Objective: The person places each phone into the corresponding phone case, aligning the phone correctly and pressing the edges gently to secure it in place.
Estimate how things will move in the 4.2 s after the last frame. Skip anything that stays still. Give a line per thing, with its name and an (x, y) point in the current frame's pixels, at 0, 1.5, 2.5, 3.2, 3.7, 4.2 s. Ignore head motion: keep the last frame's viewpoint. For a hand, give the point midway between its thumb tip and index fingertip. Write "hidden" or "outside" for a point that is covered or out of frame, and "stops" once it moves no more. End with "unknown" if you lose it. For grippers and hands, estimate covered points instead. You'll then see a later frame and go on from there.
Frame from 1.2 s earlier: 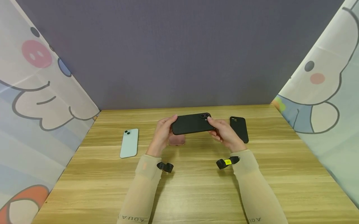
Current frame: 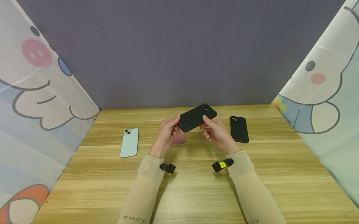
black phone in a black case: (196, 118) (194, 125) (190, 128) (188, 130) (185, 132) (182, 132)
left hand: (177, 123) (186, 127) (183, 122) (187, 126) (189, 129) (185, 130)
right hand: (204, 123) (203, 127) (197, 133) (195, 136) (193, 139) (191, 140)

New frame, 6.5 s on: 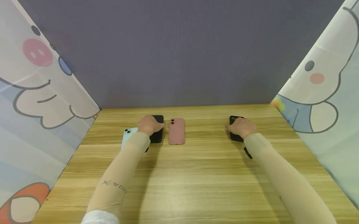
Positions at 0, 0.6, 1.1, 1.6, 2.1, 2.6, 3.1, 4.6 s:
left hand: (158, 128) (158, 128) (160, 131) (161, 132) (161, 132) (153, 126) (136, 130) (129, 138)

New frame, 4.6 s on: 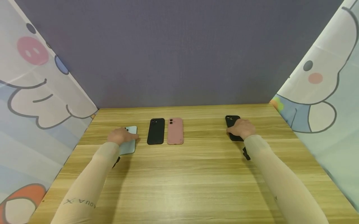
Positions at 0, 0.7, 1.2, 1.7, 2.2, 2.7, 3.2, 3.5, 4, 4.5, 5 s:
light blue phone: (129, 141) (132, 136) (135, 131) (138, 129) (140, 130) (144, 130) (155, 131) (161, 132) (169, 133) (175, 131) (179, 131)
black phone case: (233, 128) (230, 128) (230, 128) (230, 128) (231, 128) (231, 127) (226, 125) (222, 124) (216, 123) (212, 123) (207, 124)
left hand: (127, 138) (131, 135) (135, 132) (139, 131) (137, 128) (138, 127) (150, 129) (155, 129) (163, 130) (168, 129) (172, 128)
right hand: (234, 134) (231, 134) (232, 131) (232, 130) (232, 131) (232, 130) (227, 127) (223, 128) (216, 128) (212, 127) (206, 129)

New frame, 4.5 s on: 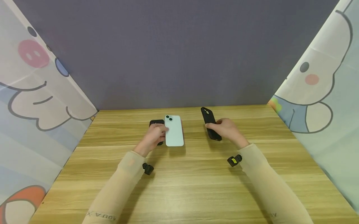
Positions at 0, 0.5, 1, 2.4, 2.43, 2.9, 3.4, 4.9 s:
light blue phone: (174, 131) (177, 130) (181, 130) (183, 136) (183, 136) (183, 136) (182, 137) (187, 133)
black phone case: (211, 124) (206, 125) (199, 127) (190, 129) (191, 129) (190, 129) stops
left hand: (168, 130) (172, 129) (175, 128) (182, 129) stops
right hand: (211, 127) (205, 129) (199, 130) (190, 132) (190, 132) (190, 132) (194, 129) (197, 129)

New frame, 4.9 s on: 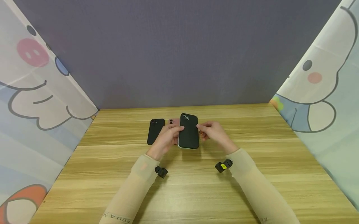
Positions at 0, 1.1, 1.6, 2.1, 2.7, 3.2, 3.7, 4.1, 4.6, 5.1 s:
light blue phone: (188, 133) (189, 143) (188, 146) (188, 143) hidden hidden hidden hidden hidden hidden
black phone case: (189, 131) (190, 142) (189, 145) (189, 141) (190, 132) (192, 122) (192, 119) stops
left hand: (182, 130) (182, 139) (188, 138) (185, 136) (179, 128) (179, 126) (178, 127) (176, 128) stops
right hand: (198, 128) (203, 133) (203, 139) (204, 135) (207, 129) (210, 124) (210, 122) (208, 123) stops

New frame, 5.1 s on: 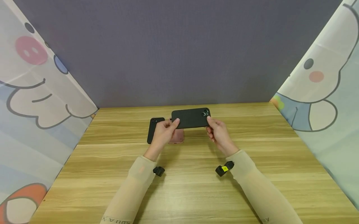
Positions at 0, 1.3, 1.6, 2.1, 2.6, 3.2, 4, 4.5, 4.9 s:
black phone case: (191, 118) (190, 122) (190, 123) (192, 124) (193, 124) (194, 125) (189, 128) stops
right hand: (208, 123) (206, 117) (206, 118) (207, 118) (208, 119) (210, 120) (202, 124) stops

